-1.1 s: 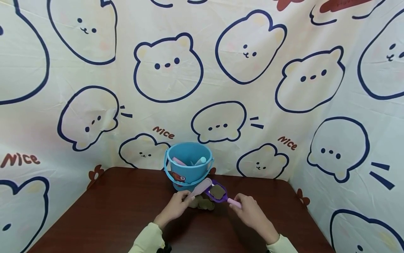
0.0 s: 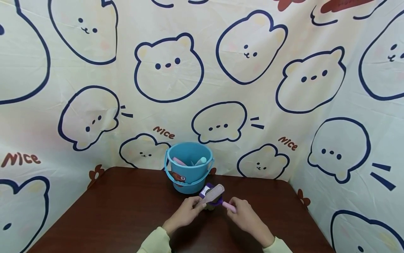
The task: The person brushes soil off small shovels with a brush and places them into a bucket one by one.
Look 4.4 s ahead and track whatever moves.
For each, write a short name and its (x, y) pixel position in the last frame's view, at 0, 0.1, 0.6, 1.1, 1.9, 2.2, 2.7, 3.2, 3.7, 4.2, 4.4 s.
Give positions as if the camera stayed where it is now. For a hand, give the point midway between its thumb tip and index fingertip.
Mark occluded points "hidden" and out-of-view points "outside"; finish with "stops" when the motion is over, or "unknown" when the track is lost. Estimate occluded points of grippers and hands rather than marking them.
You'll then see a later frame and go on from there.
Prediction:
pale pink brush: (213, 194) (213, 194) (211, 194) (203, 188) (198, 184) (200, 184) (211, 192) (205, 190) (199, 186) stops
purple shovel with pink handle: (218, 201) (219, 201) (218, 201) (219, 198) (219, 196) (220, 195) (218, 199) (219, 199) (221, 195) stops
left hand: (202, 205) (202, 205) (200, 205) (192, 200) (187, 197) (189, 198) (199, 203) (194, 202) (188, 198) stops
right hand: (224, 209) (224, 209) (225, 208) (226, 208) (227, 207) (228, 206) (224, 208) (226, 207) (229, 205) (231, 203) (233, 203)

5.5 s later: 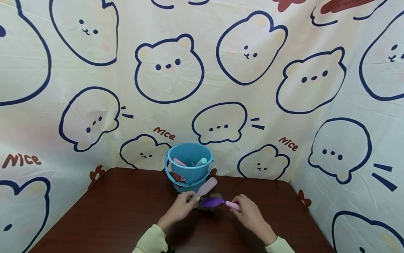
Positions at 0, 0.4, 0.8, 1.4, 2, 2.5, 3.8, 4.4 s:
pale pink brush: (206, 188) (211, 191) (215, 195) (209, 193) (201, 189) (200, 188) (213, 194) (206, 190)
left hand: (195, 200) (200, 203) (203, 207) (198, 205) (191, 203) (189, 200) (202, 206) (195, 204)

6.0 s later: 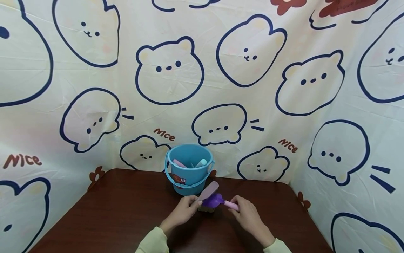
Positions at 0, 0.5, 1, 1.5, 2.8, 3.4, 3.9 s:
pale pink brush: (208, 191) (211, 195) (207, 193) (202, 190) stops
purple shovel with pink handle: (218, 202) (218, 202) (219, 201) (220, 198) (220, 172) (210, 151) (203, 154)
left hand: (197, 204) (200, 207) (196, 206) (189, 203) stops
right hand: (226, 207) (225, 207) (227, 206) (229, 203) (229, 180) (216, 158) (205, 155)

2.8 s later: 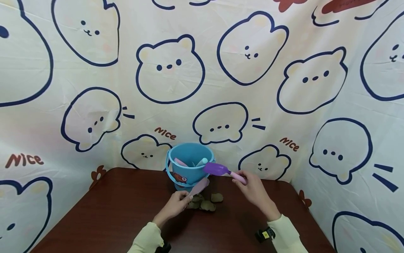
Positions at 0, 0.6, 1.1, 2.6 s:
pale pink brush: (199, 188) (200, 188) (200, 189) (201, 197)
purple shovel with pink handle: (222, 171) (211, 150) (204, 153) (205, 158)
right hand: (230, 179) (217, 157) (206, 154) (200, 158)

